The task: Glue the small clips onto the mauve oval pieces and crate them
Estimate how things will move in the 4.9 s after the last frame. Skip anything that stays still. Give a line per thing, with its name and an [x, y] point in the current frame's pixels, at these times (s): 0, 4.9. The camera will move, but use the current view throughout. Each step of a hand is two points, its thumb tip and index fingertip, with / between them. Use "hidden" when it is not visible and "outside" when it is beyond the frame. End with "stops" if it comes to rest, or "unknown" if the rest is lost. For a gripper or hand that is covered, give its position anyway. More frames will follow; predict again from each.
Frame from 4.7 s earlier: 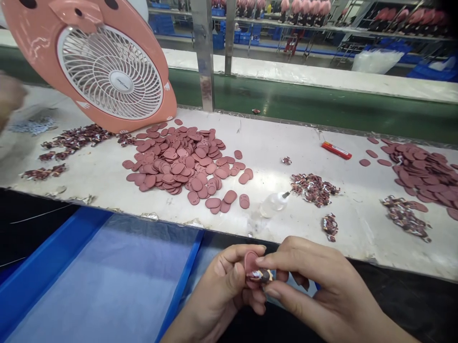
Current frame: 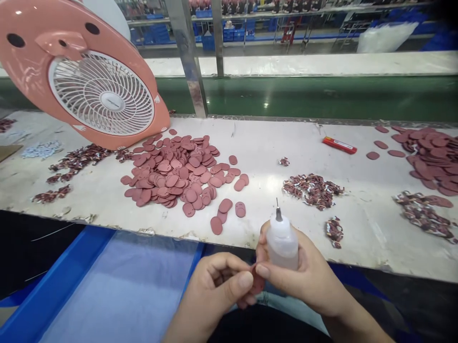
clear plastic glue bottle: [282, 243] [266, 199]
right hand: [254, 272]/[261, 252] [291, 124]/[290, 122]

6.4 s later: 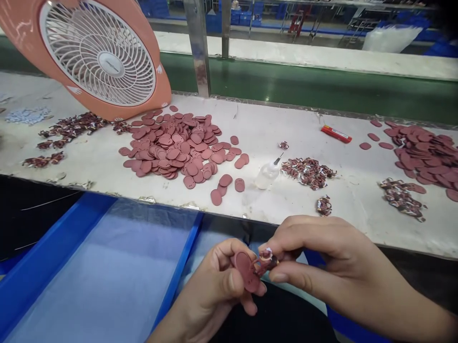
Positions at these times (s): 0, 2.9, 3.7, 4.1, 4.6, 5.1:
mauve oval piece: [246, 272] [249, 267] [247, 252] [247, 253] [235, 249] [219, 245]
small brown and white clip: [265, 259] [247, 260] [251, 256] [252, 258] [235, 248] [212, 242]
left hand: [240, 276]/[249, 269] [261, 293]/[243, 254] [244, 257]/[249, 259] [244, 257]/[249, 262] [224, 248]/[246, 248] [206, 243]/[228, 248]
right hand: [269, 271]/[264, 266] [262, 283]/[273, 293] [264, 272]/[256, 273] [265, 267]/[256, 271] [252, 257]/[238, 242] [234, 254]/[217, 241]

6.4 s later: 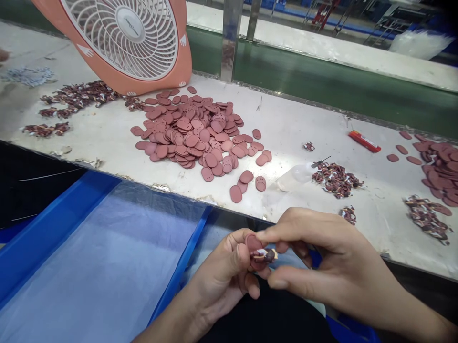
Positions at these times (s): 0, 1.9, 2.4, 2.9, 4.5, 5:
clear plastic glue bottle: [295, 177] [295, 177] [295, 177] [295, 177] hidden [381, 278]
mauve oval piece: [235, 193] [235, 193] [235, 193] [235, 193] [264, 234] [270, 239]
left hand: [243, 245]/[260, 250] [138, 178]/[135, 179] unknown

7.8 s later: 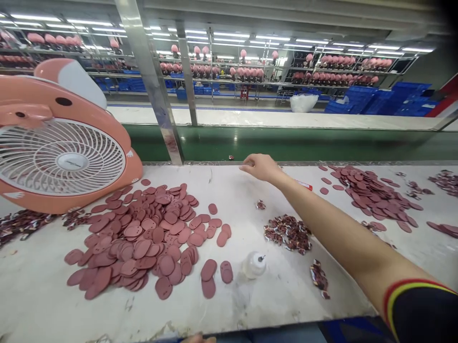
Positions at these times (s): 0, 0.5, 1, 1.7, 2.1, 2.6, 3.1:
small brown and white clip: [231, 157] [249, 157] outside outside outside outside outside
right hand: [243, 168]/[247, 165] [242, 152]/[244, 153] outside outside outside outside outside

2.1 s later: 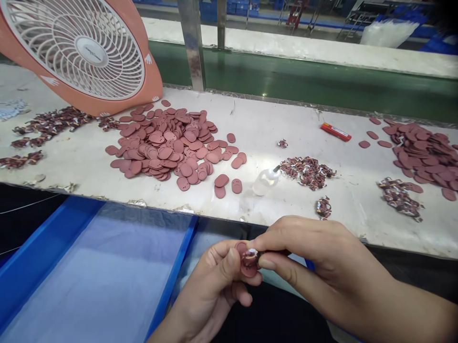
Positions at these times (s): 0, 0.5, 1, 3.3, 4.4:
mauve oval piece: [245, 259] [247, 257] [243, 257] [239, 255] [236, 256]
small brown and white clip: [250, 256] [254, 256] [250, 257] [240, 272] [232, 272]
left hand: [239, 248]/[250, 264] [240, 245]/[250, 260] [238, 244]/[248, 261] [235, 253]/[253, 258] [232, 258]/[248, 256]
right hand: [265, 261]/[253, 265] [267, 260]/[257, 265] [265, 257]/[257, 267] [266, 278]/[245, 266] [258, 276]/[241, 269]

